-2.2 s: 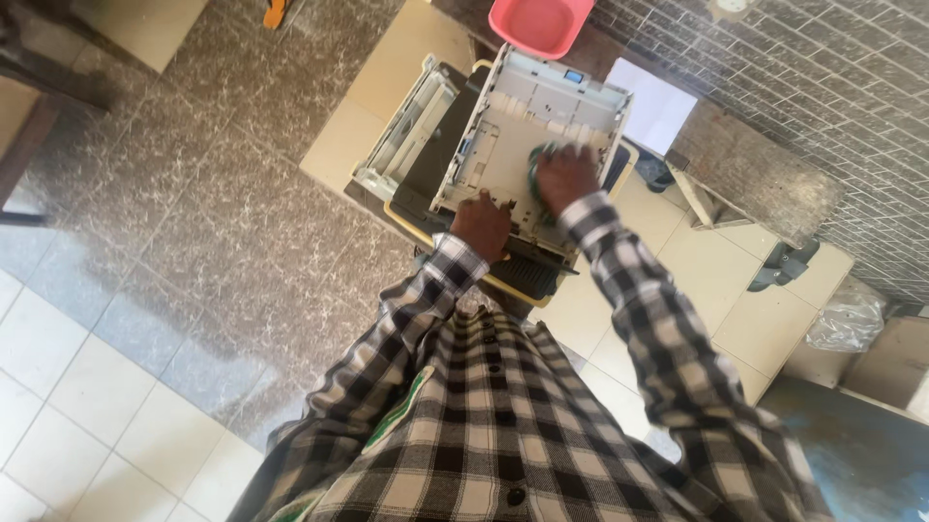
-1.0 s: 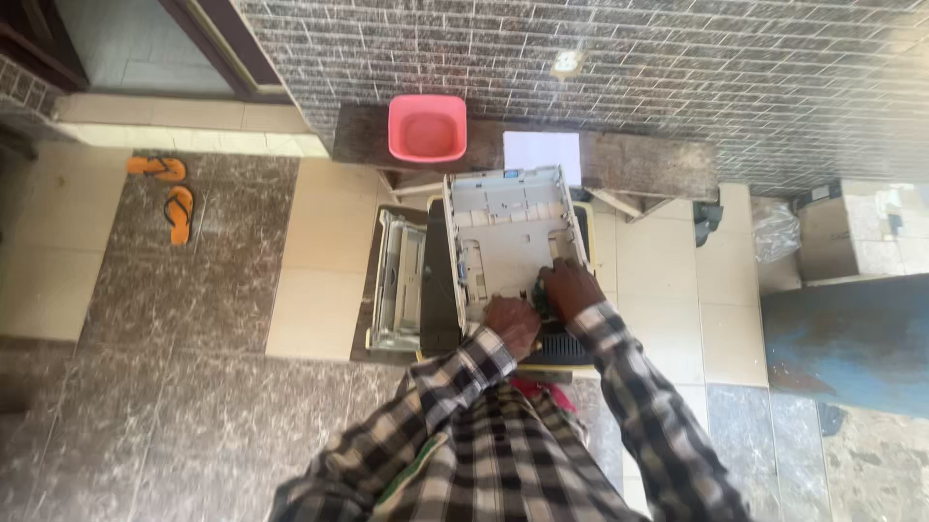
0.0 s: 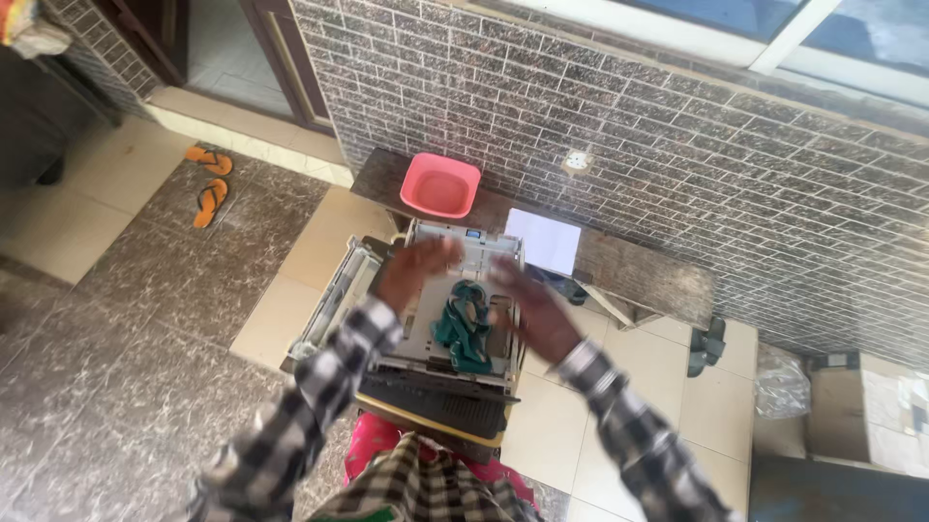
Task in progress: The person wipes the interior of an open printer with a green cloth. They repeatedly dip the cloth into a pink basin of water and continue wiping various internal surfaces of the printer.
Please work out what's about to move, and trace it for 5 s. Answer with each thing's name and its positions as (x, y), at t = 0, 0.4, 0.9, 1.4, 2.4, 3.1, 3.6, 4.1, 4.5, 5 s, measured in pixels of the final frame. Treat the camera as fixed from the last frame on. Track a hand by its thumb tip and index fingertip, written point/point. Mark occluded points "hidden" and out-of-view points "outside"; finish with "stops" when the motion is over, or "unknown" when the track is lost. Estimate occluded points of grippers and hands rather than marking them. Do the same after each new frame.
green cloth: (463, 326) (463, 326) (463, 326) (463, 326) (422, 305) (435, 283) (413, 297) (395, 302) (428, 305) (417, 292)
left hand: (438, 245)/(457, 245) (468, 194)/(489, 175) (484, 219)/(514, 188) (402, 147)/(437, 152) (433, 357)/(426, 348) (474, 369)/(436, 315) (458, 381)/(440, 359) (427, 356)/(430, 337) (408, 366)/(417, 339) (392, 336)/(381, 307)
right hand: (488, 316)/(483, 273) (537, 247)/(546, 198) (478, 263)/(499, 218) (518, 210)/(559, 162) (427, 316)/(423, 309) (434, 274)/(431, 265) (425, 297)/(409, 283) (399, 308)/(396, 292) (433, 306)/(425, 285) (427, 307)/(419, 284)

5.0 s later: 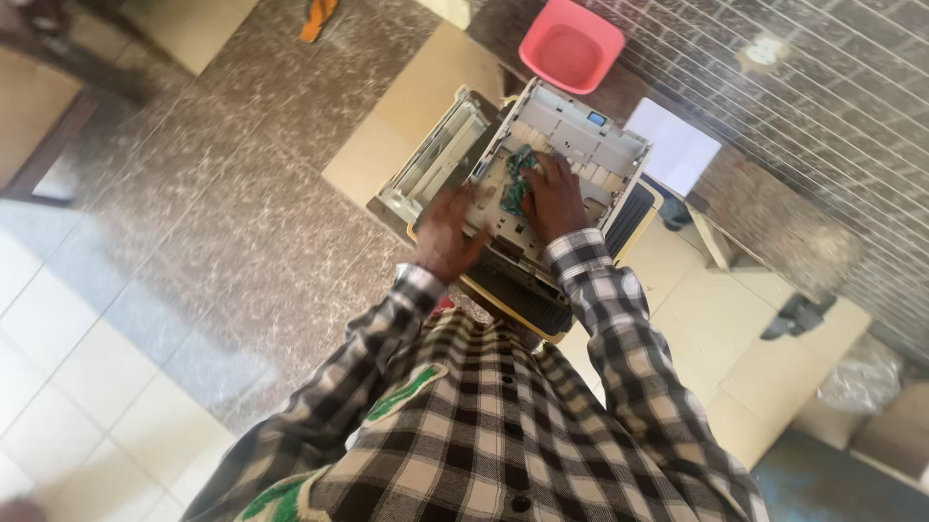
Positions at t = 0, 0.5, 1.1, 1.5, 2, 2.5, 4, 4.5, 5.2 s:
green cloth: (520, 181) (540, 186) (547, 185) (534, 144) (524, 197) (581, 161) (539, 174) (523, 194) (529, 217)
left hand: (488, 222)/(483, 187) (474, 213)/(466, 191) (484, 212)/(477, 178) (486, 217)/(468, 168) (489, 206)/(478, 149) (487, 213)/(476, 160) (474, 229)/(464, 167) (462, 230)/(452, 169) (476, 215)/(468, 156)
right hand: (528, 201)/(526, 173) (535, 202)/(531, 178) (550, 215)/(536, 191) (531, 172)/(529, 156) (535, 231)/(523, 207) (571, 183)/(587, 159) (517, 195)/(509, 158) (526, 225)/(525, 183) (541, 239)/(527, 209)

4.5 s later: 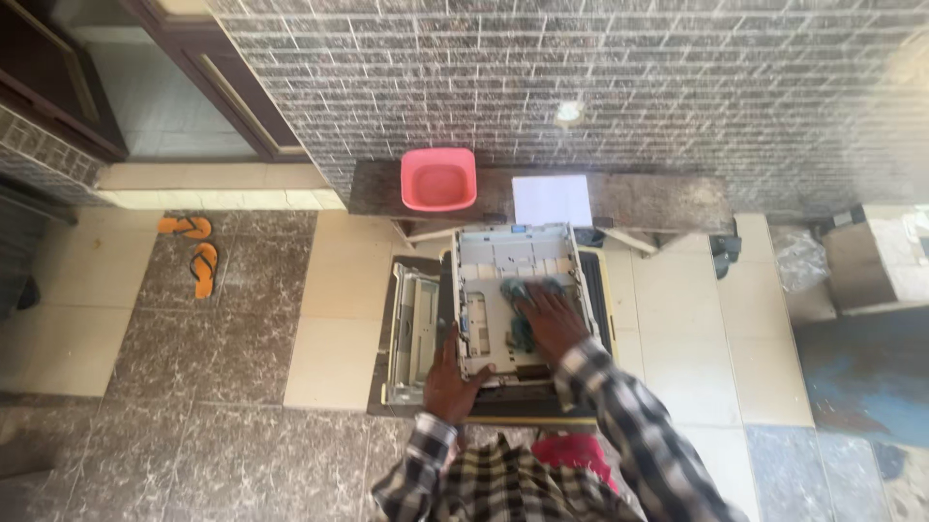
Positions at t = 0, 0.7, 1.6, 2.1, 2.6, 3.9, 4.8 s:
green cloth: (525, 307) (531, 319) (521, 277) (533, 312) (533, 287) (527, 316) (510, 328)
left hand: (494, 366)/(452, 319) (492, 343)/(455, 298) (493, 344)/(454, 303) (510, 349)/(468, 300) (503, 361)/(463, 315) (491, 342)/(457, 303) (494, 364)/(455, 319)
right hand: (539, 327)/(516, 295) (554, 329)/(528, 312) (516, 301)/(510, 268) (534, 348)/(525, 327) (530, 314)/(532, 283) (541, 336)/(509, 316) (519, 356)/(500, 332)

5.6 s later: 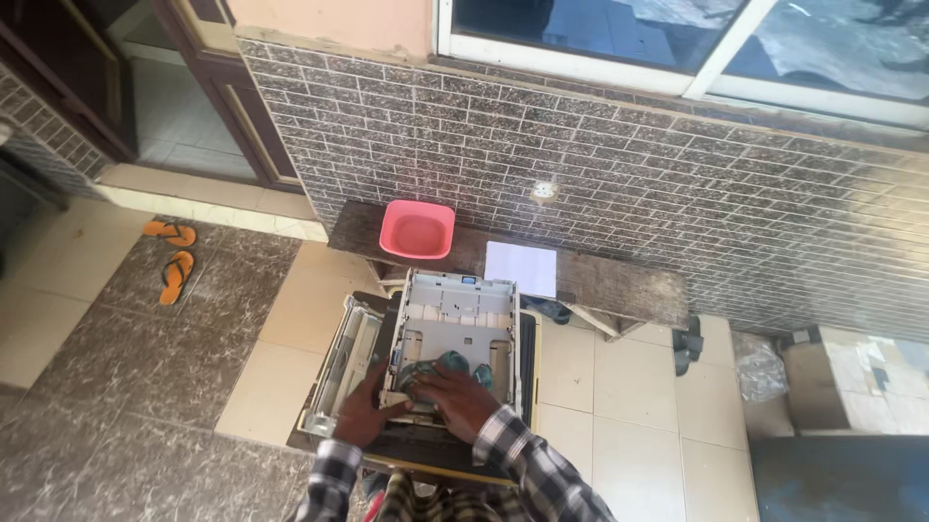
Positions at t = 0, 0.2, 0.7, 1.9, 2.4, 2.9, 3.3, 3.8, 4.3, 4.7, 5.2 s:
green cloth: (440, 377) (458, 364) (437, 371) (450, 357) (441, 360) (464, 331) (433, 377) (441, 331) (436, 352) (423, 349) (455, 356)
right hand: (438, 406)/(415, 382) (473, 380)/(459, 356) (445, 403)/(418, 382) (443, 379)/(453, 344) (420, 392)/(414, 366) (463, 355)/(463, 325) (449, 412)/(428, 387) (437, 349)/(436, 314) (438, 388)/(433, 355) (410, 379)/(412, 354) (463, 367)/(451, 341)

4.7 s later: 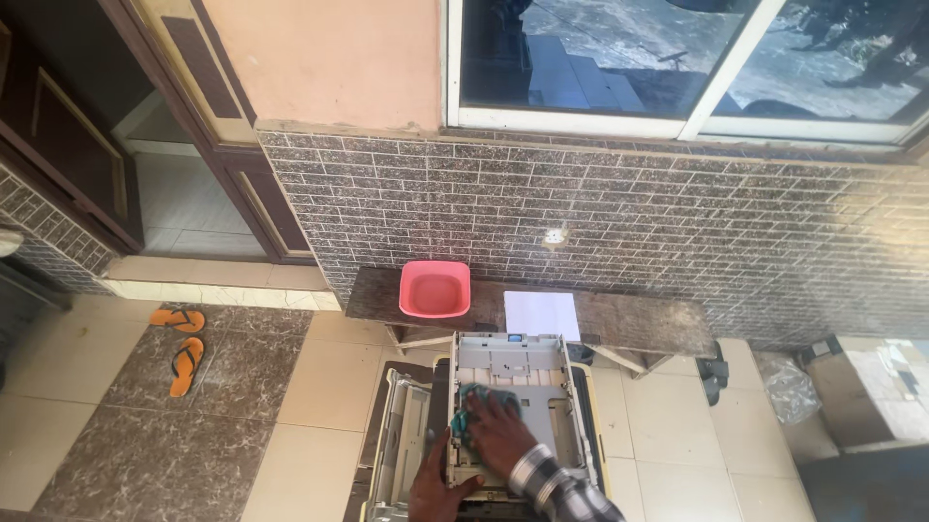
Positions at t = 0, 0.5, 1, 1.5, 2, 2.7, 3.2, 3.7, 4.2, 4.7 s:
green cloth: (482, 412) (514, 415) (482, 438) (500, 395) (489, 431) (483, 431) (506, 360) (466, 343) (516, 341) (523, 369)
left hand: (482, 481)/(448, 429) (470, 469)/(437, 422) (468, 474)/(436, 425) (470, 460)/(439, 413) (480, 470)/(445, 420) (476, 488)/(441, 435) (506, 463)/(493, 413) (547, 477)/(510, 413) (521, 432)/(497, 404) (513, 449)/(516, 406)
right hand: (474, 444)/(471, 418) (524, 425)/(507, 399) (498, 473)/(472, 450) (511, 410)/(499, 379) (504, 464)/(484, 448) (504, 459)/(484, 453) (531, 357)/(516, 347) (473, 383)/(461, 363) (524, 373)/(511, 356) (523, 395)/(517, 380)

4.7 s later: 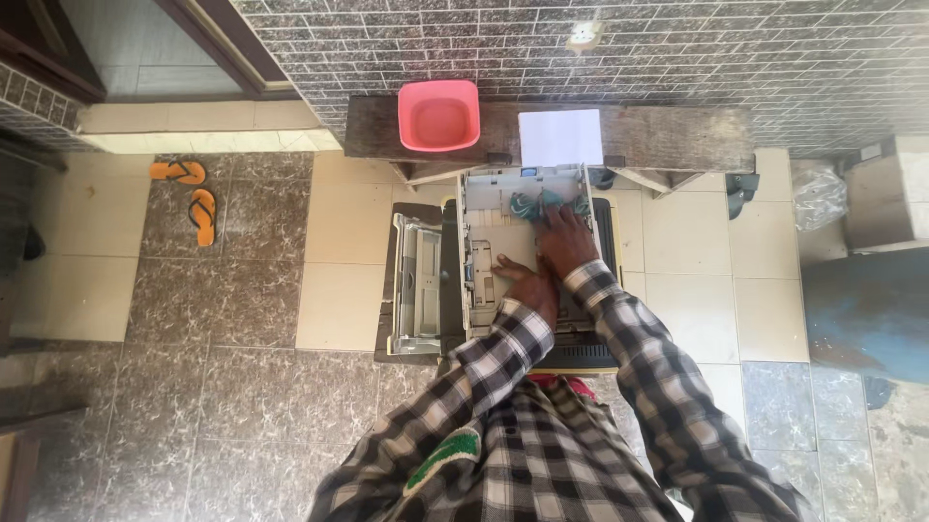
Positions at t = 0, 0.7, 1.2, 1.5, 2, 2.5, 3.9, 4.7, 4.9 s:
green cloth: (546, 209) (527, 187) (546, 192) (541, 180) (549, 185) (537, 233) (533, 231) (518, 221) (539, 234)
left hand: (533, 285)/(537, 245) (528, 281)/(529, 240) (542, 287)/(530, 226) (547, 298)/(525, 234) (544, 237)/(517, 222) (524, 251)/(507, 239) (552, 305)/(537, 253) (549, 273)/(541, 263) (551, 276)/(537, 256)
right hand: (545, 234)/(539, 220) (543, 225)/(516, 204) (542, 225)/(535, 201) (548, 203)/(546, 187) (554, 214)/(548, 201) (553, 268)/(537, 248) (537, 215)/(529, 209) (534, 239)/(520, 232) (545, 250)/(544, 242)

